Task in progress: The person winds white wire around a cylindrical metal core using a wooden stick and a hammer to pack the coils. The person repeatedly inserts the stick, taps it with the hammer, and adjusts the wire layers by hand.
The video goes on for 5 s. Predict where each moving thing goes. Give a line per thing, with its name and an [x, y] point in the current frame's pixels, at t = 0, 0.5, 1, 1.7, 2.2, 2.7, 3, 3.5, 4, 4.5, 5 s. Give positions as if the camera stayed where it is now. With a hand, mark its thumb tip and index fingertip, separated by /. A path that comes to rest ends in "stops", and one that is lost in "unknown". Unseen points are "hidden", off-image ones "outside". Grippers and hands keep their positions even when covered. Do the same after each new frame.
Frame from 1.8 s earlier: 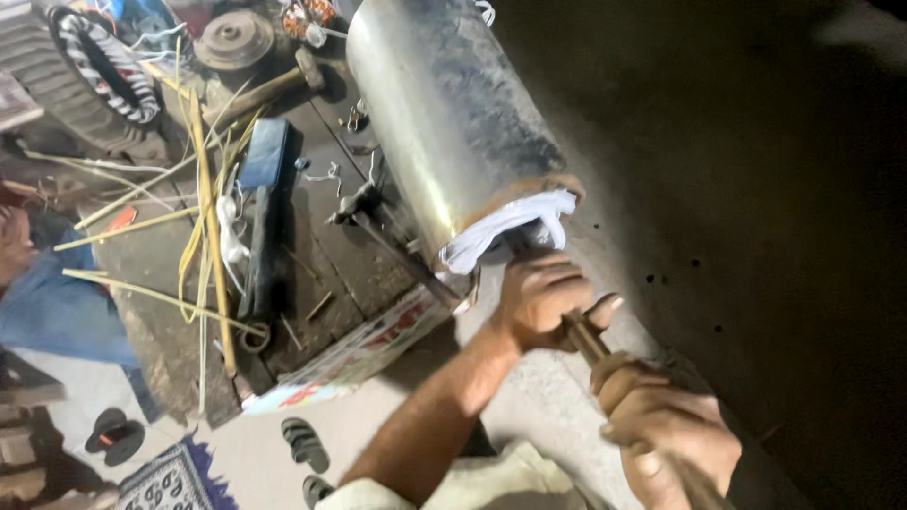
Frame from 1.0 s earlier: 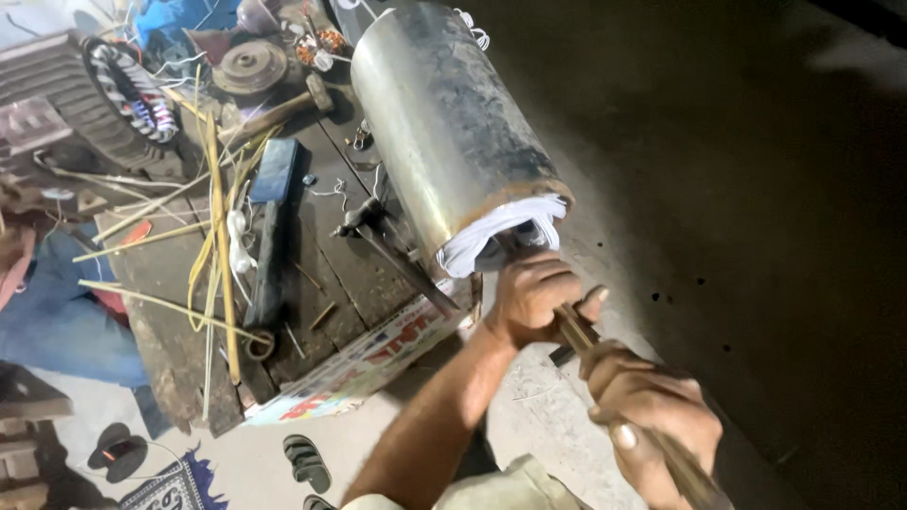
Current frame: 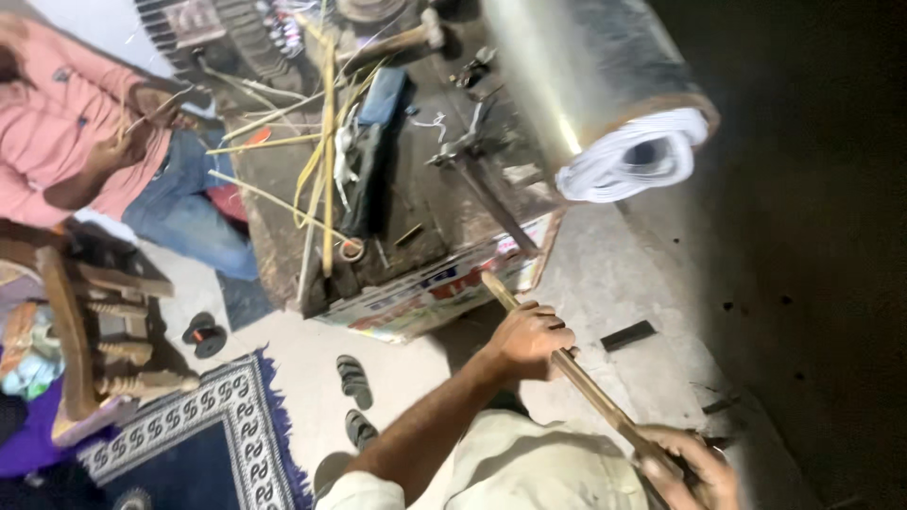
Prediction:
thick wooden stick: [584, 382] [491, 232] [428, 170] [416, 185] stops
small bamboo wedge: [410, 235] [379, 252] hidden hidden [444, 286] [524, 275] [517, 282] [392, 311] [415, 311] [438, 311] [461, 311]
left hand: [566, 350]/[561, 347] [386, 273]/[376, 256] [415, 274]/[412, 268] [428, 283]/[436, 278] [454, 292]/[453, 283] [521, 285]/[520, 270] [514, 286]/[518, 276] [405, 320]/[413, 316] [288, 287]/[292, 290] [418, 305]/[430, 310] [478, 317]/[483, 327]
right hand: [646, 454]/[640, 423] [527, 297]/[528, 277] [445, 229]/[444, 204] unknown

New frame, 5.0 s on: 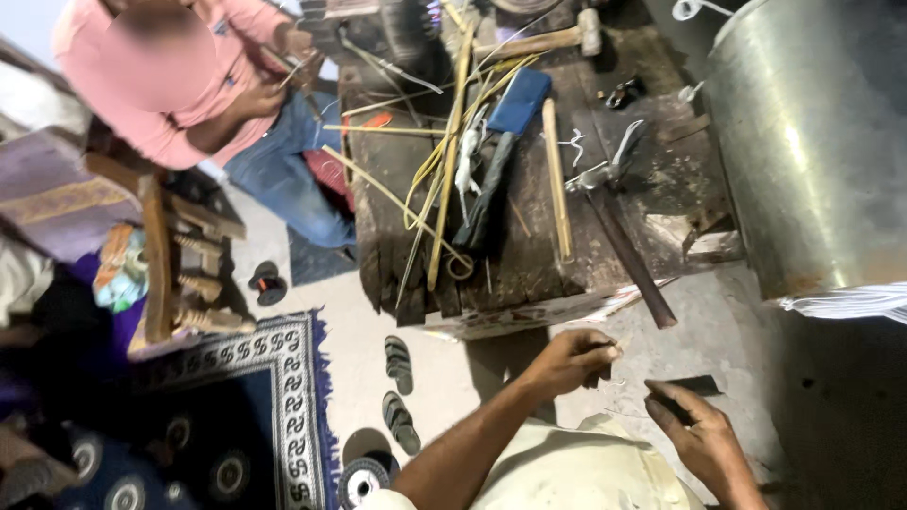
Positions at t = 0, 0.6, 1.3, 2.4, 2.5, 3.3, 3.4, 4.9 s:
ball-peen hammer with dark handle: [626, 248] [626, 248] [626, 248] [626, 248] [626, 248] [615, 414] [616, 401] [652, 377]
small bamboo wedge: [611, 347] [590, 359] hidden [534, 286] [538, 290] hidden hidden [645, 274]
left hand: [615, 353]/[615, 363] [585, 365]/[592, 365] [496, 286]/[494, 276] [528, 294]/[528, 288] [534, 296]/[534, 289] [579, 294]/[593, 288] [598, 300]/[615, 290] [617, 276]/[635, 278]
right hand: [651, 408]/[652, 386] [634, 420]/[629, 397] [631, 416]/[629, 391] [623, 292]/[651, 260] [613, 286]/[642, 259] [624, 425]/[638, 408] [621, 418]/[634, 403] [625, 380]/[624, 383]

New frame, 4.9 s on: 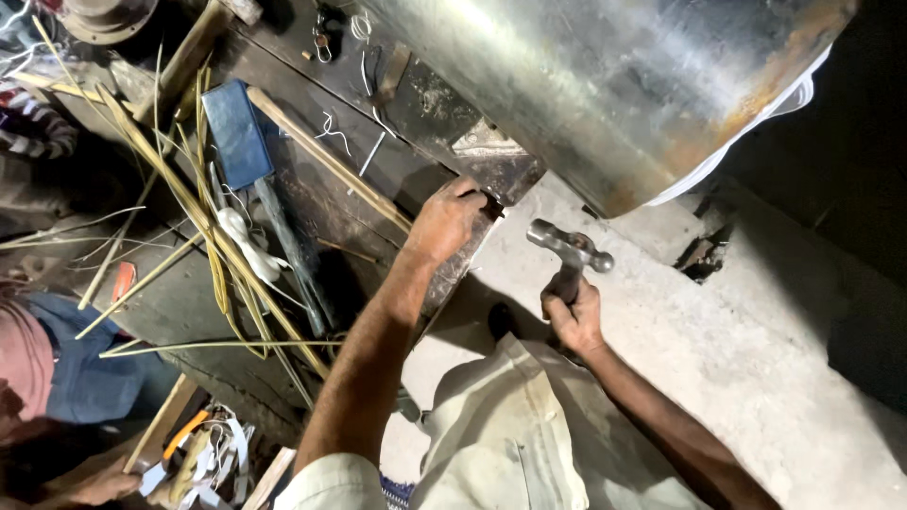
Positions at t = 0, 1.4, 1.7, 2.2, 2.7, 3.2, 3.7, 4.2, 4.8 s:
ball-peen hammer with dark handle: [567, 278] [483, 173] [476, 183] [457, 189] [483, 195] stops
small bamboo wedge: [489, 200] hidden hidden hidden [394, 320] [493, 354] [576, 341] [478, 360] [522, 361]
left hand: [469, 221]/[484, 211] [142, 386]/[146, 378] [92, 335]/[94, 328] [119, 309]/[136, 303] [391, 326]/[389, 321] [486, 363]/[483, 354] [570, 342]/[572, 344] [480, 367]/[485, 359] [515, 376]/[521, 366]
right hand: [550, 299]/[551, 301] [488, 196]/[490, 172] [473, 205]/[471, 171] [438, 208]/[430, 176] [411, 322]/[398, 309] [530, 354]/[514, 349] [584, 344]/[590, 337] [509, 325]/[509, 295] [543, 368]/[535, 371]

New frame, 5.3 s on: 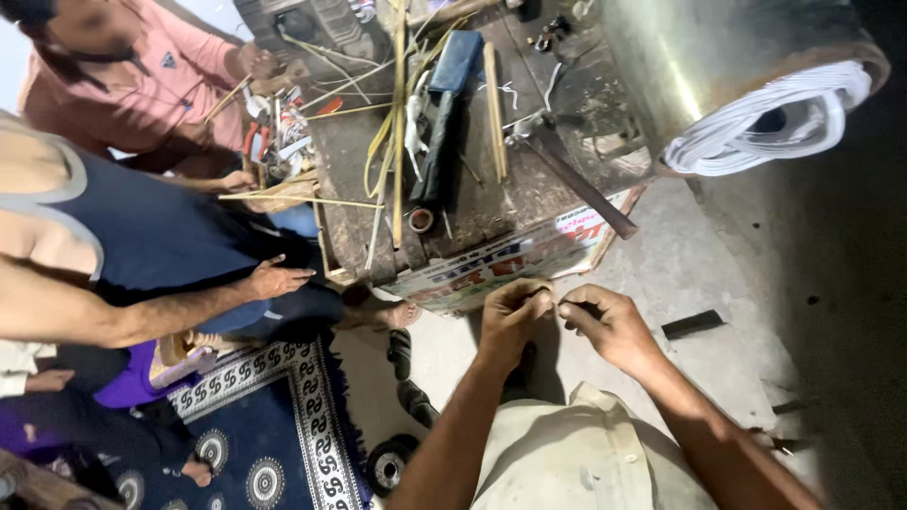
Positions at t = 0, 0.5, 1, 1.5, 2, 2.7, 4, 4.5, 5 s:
small bamboo wedge: [554, 303] [656, 240] hidden hidden hidden hidden hidden hidden hidden
left hand: [545, 300]/[550, 293] [552, 314]/[550, 293] [582, 333]/[582, 316] [599, 333]/[600, 318] [660, 254]/[618, 182] [684, 158]/[711, 36] [651, 172]/[672, 71] [650, 168]/[665, 62] [647, 167]/[661, 63]
right hand: [562, 310]/[561, 310] [668, 263]/[666, 252] [712, 191]/[724, 182] [715, 186]/[727, 170] [721, 177]/[726, 172] [699, 186]/[707, 185] [708, 163]/[719, 152] [692, 171]/[703, 150] [691, 160]/[708, 152]

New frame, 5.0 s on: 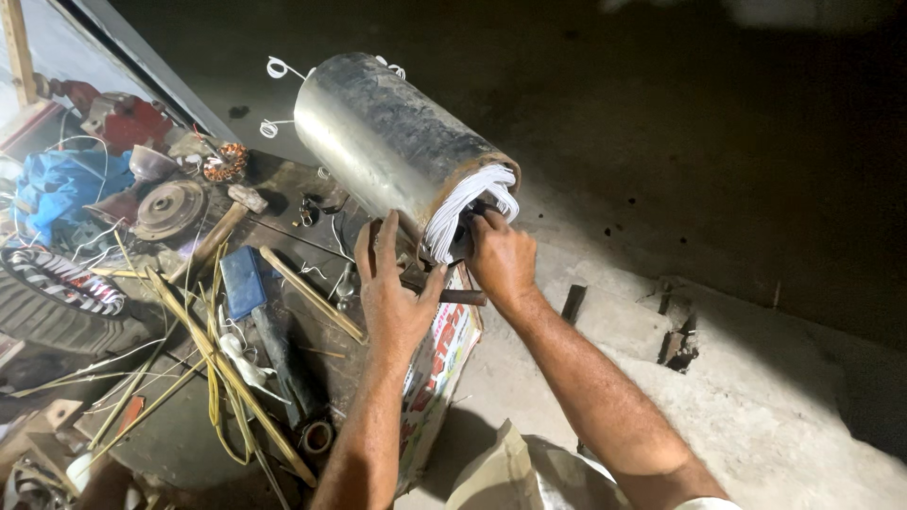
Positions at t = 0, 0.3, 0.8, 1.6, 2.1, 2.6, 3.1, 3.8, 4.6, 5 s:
left hand: [443, 272]/[390, 213] [441, 271]/[391, 213] [443, 272]/[392, 213] [468, 283]/[436, 256] [502, 290]/[498, 256] [533, 280]/[523, 245] [534, 274]/[521, 251] [577, 323]/[574, 303] [584, 429]/[589, 411] [585, 447]/[589, 428]
right hand: [470, 235]/[475, 223] [467, 233]/[474, 221] [471, 237]/[474, 219] [486, 274]/[491, 219] [517, 262]/[494, 221] [548, 242]/[525, 204] [556, 238]/[552, 233] [558, 228]/[548, 212] [503, 213]/[505, 212] [487, 216]/[492, 211]

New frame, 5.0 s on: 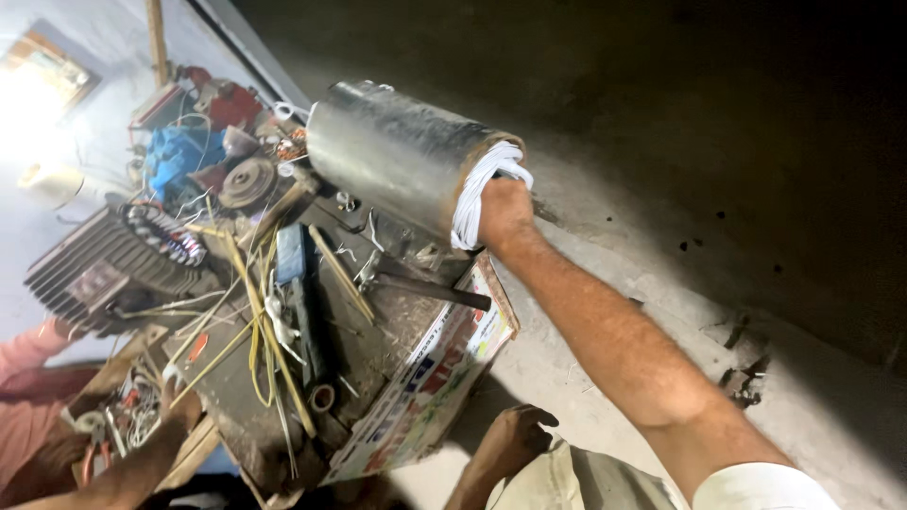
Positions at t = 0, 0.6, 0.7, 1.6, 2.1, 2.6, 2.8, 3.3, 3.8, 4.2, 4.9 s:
ball-peen hammer with dark handle: [428, 289] [428, 289] [428, 289] [428, 289] [428, 289] [441, 326] [416, 351] [393, 350] [392, 344] [400, 310] [404, 305]
small bamboo wedge: hidden hidden hidden [438, 379] [388, 356] [391, 351] [388, 354] [388, 356] [389, 354] [386, 358] [393, 364]
left hand: [543, 442]/[551, 426] [549, 467]/[553, 454] [545, 458]/[548, 445] [438, 386]/[436, 382] [389, 367]/[384, 360] [389, 364]/[384, 358] [388, 364]/[383, 357] [389, 363]/[384, 358] [389, 361]/[383, 357] [388, 371]/[380, 366] [392, 370]/[394, 368]
right hand: [476, 212]/[482, 208] [491, 209]/[496, 203] [508, 222]/[517, 212] [449, 375]/[440, 371] [430, 327]/[424, 305] [450, 341]/[463, 340] [436, 366]/[430, 342] [420, 370]/[399, 344] [420, 362]/[402, 337] [416, 319]/[402, 303] [397, 364]/[397, 358]

